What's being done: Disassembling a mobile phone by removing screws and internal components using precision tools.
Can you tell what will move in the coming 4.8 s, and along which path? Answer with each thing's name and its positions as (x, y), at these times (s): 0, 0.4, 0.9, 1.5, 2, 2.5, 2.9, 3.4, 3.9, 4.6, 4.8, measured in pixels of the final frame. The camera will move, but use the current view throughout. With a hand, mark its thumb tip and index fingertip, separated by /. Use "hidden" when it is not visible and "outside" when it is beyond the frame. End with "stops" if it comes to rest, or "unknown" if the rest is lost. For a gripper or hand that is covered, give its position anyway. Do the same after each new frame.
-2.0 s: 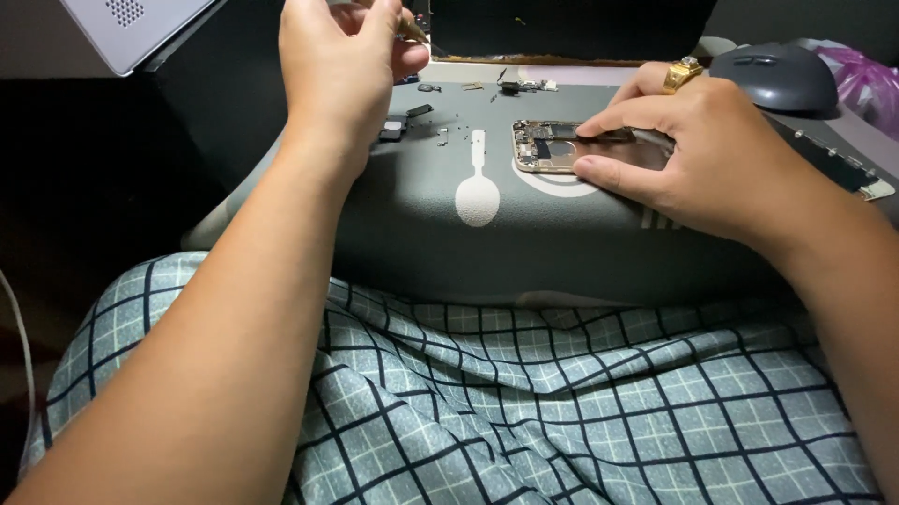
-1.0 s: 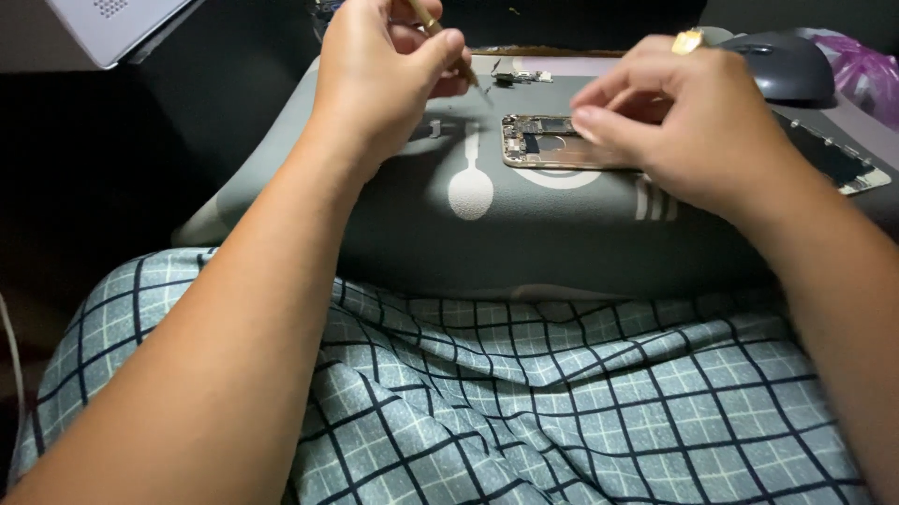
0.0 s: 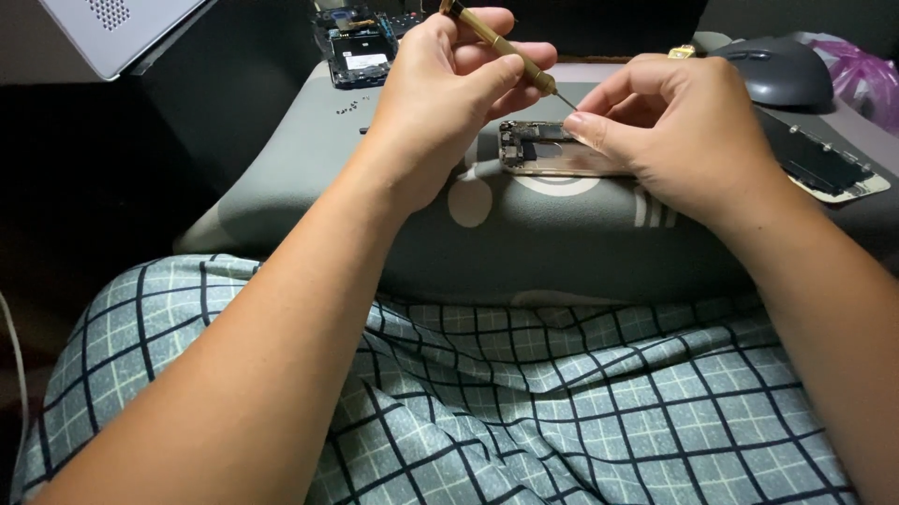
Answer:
gold precision screwdriver: (500, 46) (500, 46) (503, 47) (506, 49) (534, 40) (571, 45) (571, 45) (598, 50) (599, 40) (584, 31) (465, 15)
left hand: (522, 57)/(516, 25) (523, 58)/(517, 25) (522, 58)/(515, 30) (521, 64)/(521, 32) (547, 37)/(547, 73) (581, 59)/(566, 91) (587, 60)/(570, 97) (606, 47)/(588, 67) (619, 36)/(582, 82) (592, 38)/(570, 60) outside/(481, 2)
right hand: (566, 127)/(577, 124) (565, 129)/(575, 125) (567, 130)/(581, 125) (566, 131)/(577, 126) (589, 155)/(585, 116) (597, 146)/(600, 138) (596, 147)/(600, 137) (597, 153)/(595, 143) (596, 152)/(597, 143) (599, 148)/(597, 142) (599, 142)/(590, 142)

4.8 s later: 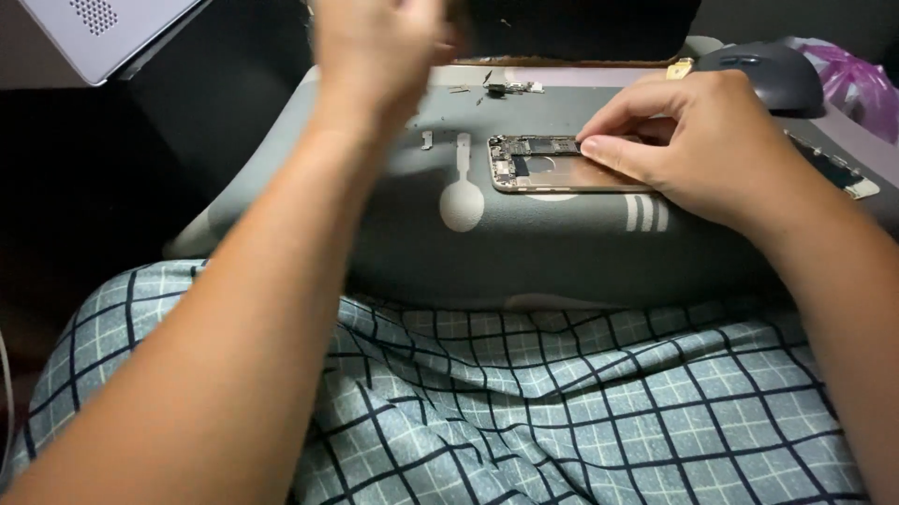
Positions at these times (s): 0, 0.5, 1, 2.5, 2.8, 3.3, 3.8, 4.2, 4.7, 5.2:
gold precision screwdriver: (457, 20) (454, 16) (452, 14) hidden hidden outside outside (564, 12) (565, 22) outside
rose-gold phone housing: (576, 164) (575, 163) (582, 152) (591, 136) (594, 135) (593, 136) (592, 136) (591, 135) (593, 135) (586, 146)
small gold SIM tray: (458, 90) (458, 90) hidden hidden hidden hidden hidden (620, 57) (618, 65) hidden
left hand: outside/(472, 7) (399, 44)/(429, 55) (461, 88)/(438, 59) (459, 84)/(447, 75) (465, 86)/(432, 67) (469, 56)/(466, 60) (605, 33)/(604, 22) (601, 55)/(607, 50) (609, 72)/(599, 78) outside
right hand: (591, 147)/(583, 147) (559, 142)/(555, 131) (543, 155)/(574, 127) (553, 165)/(603, 88) (555, 165)/(604, 88) (554, 164)/(606, 87) (578, 119)/(619, 88) (577, 116)/(622, 84) (573, 116)/(620, 83) (579, 125)/(581, 113)

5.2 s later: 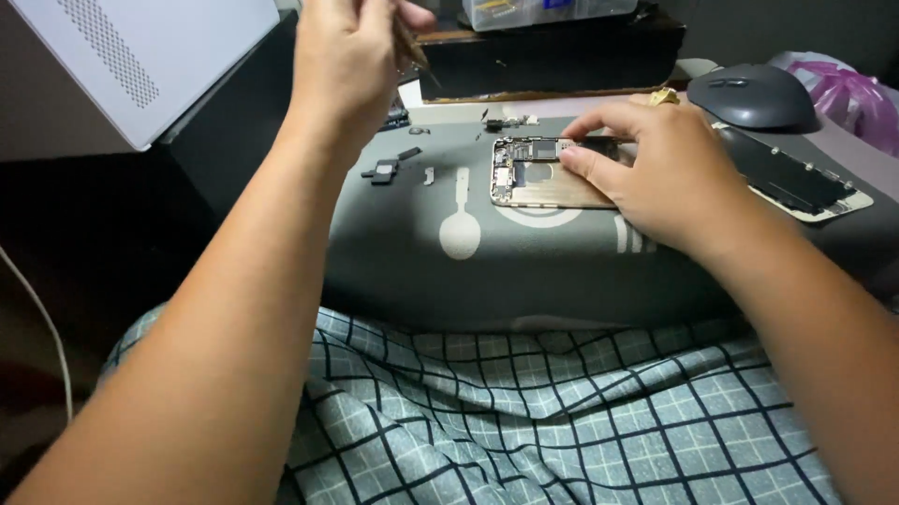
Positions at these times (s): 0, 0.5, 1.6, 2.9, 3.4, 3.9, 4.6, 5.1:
gold precision screwdriver: (403, 36) (376, 87) (384, 95) (340, 74) (353, 75) (366, 76) (387, 88) (322, 123)
rose-gold phone housing: (573, 173) (568, 185) (560, 186) (562, 185) (564, 181) (567, 176) (585, 188) (579, 179)
left hand: outside/(424, 25) (380, 57)/(392, 104) (378, 65)/(390, 97) (362, 91)/(337, 90) (345, 76)/(359, 95) (334, 57)/(356, 55) (352, 61)/(362, 69) (328, 80)/(350, 94)
right hand: (564, 155)/(567, 142) (569, 161)/(563, 163) (527, 211)/(511, 187) (532, 211)/(532, 144) (531, 207)/(537, 149) (529, 191)/(555, 160) (591, 160)/(596, 156) (605, 149)/(601, 142)

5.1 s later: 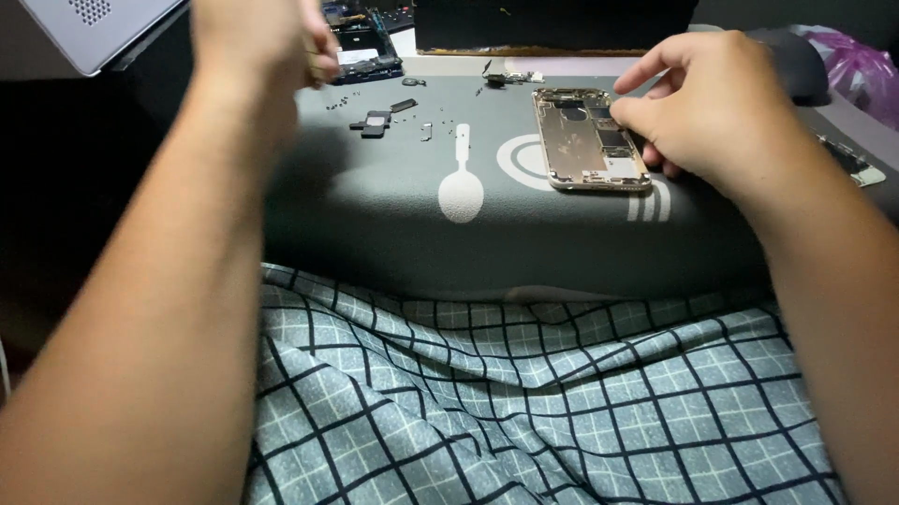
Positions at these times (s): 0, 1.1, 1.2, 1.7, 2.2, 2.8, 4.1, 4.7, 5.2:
rose-gold phone housing: (590, 139) (566, 129) stops
black loudspeaker module: (374, 123) (378, 99) (419, 75) (593, 69) (592, 80) (486, 28) hidden hidden hidden
charging port flex cable: (506, 80) (506, 80) (506, 80) (506, 80) (506, 80) (506, 80) (526, 48) (578, 104) (610, 96)
left hand: (316, 6)/(342, 26) (392, 67)/(389, 82) (432, 38)/(430, 50) (574, 64)/(562, 62) (570, 85)/(565, 73) (480, 53)/(463, 46) (509, 16)/(488, 24) (598, 52)/(584, 50) outside/(546, 18)
right hand: (619, 107)/(616, 98) (589, 161)/(576, 130) (598, 111)/(581, 109) (602, 76)/(604, 107) (605, 77)/(600, 103) (607, 58)/(591, 80) (610, 102)/(595, 96) (597, 85)/(588, 80) (609, 90)/(609, 85)

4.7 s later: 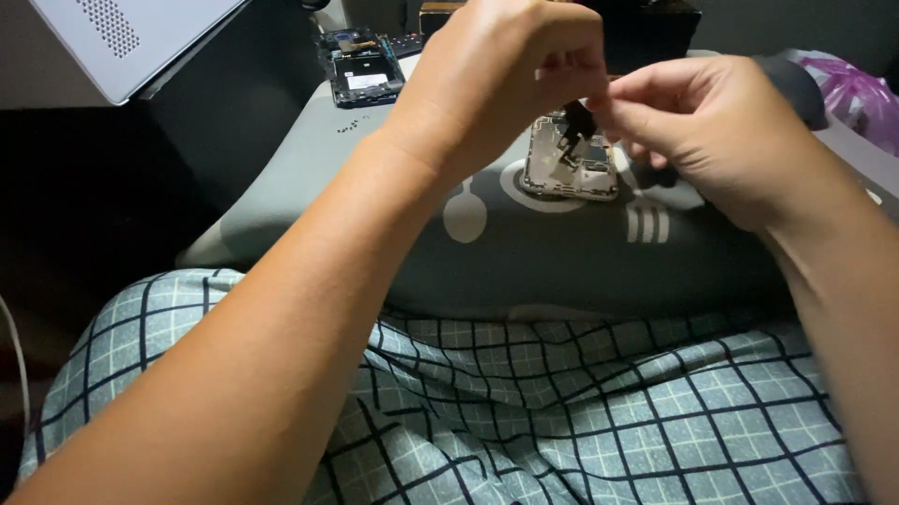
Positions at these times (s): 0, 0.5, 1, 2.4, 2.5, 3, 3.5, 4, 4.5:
charging port flex cable: (577, 129) (608, 122) (586, 141) (574, 183) (574, 183) (574, 185) (572, 184) stops
left hand: (595, 83)/(582, 81) (550, 22)/(546, 52) (577, 135)/(566, 136) (533, 176)/(539, 182) (532, 177)/(538, 183) (532, 177)/(534, 186) (532, 177)/(533, 183) (531, 179)/(529, 188) (532, 198)/(531, 195)
right hand: (595, 113)/(586, 108) (607, 117)/(607, 112) (595, 123)/(602, 119) (589, 165)/(594, 178) (589, 164)/(592, 178) (587, 167)/(589, 185) (585, 164)/(587, 182) (582, 171)/(587, 188) (581, 187)/(575, 166)

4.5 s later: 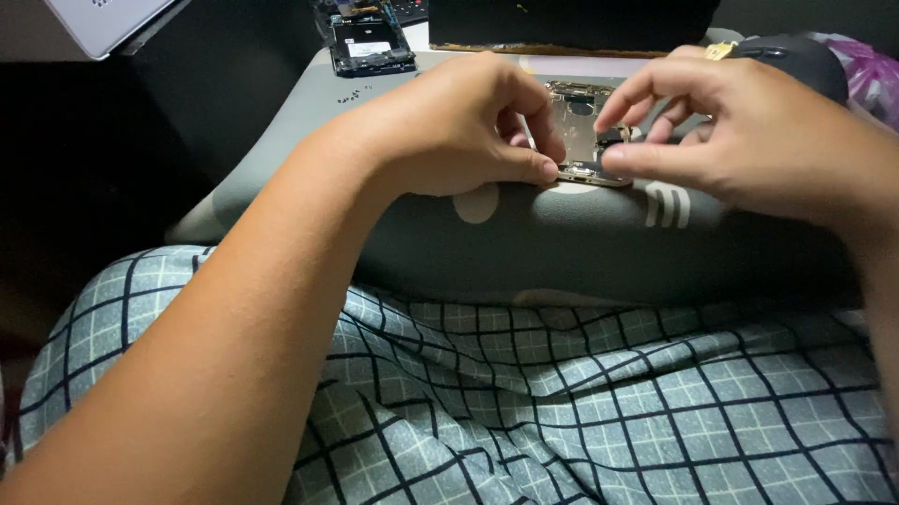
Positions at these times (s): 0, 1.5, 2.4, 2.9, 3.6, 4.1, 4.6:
left hand: (552, 179)/(551, 175) (550, 179)/(552, 176) (549, 180)/(553, 176) (550, 178)/(550, 175) (549, 176)/(550, 172) (543, 168)/(549, 173) (541, 161)/(547, 168)
right hand: (604, 167)/(597, 145) (613, 155)/(599, 139) (608, 155)/(599, 154) (598, 176)/(583, 181) (585, 190)/(580, 181) (578, 190)/(578, 180) (574, 188)/(578, 180)

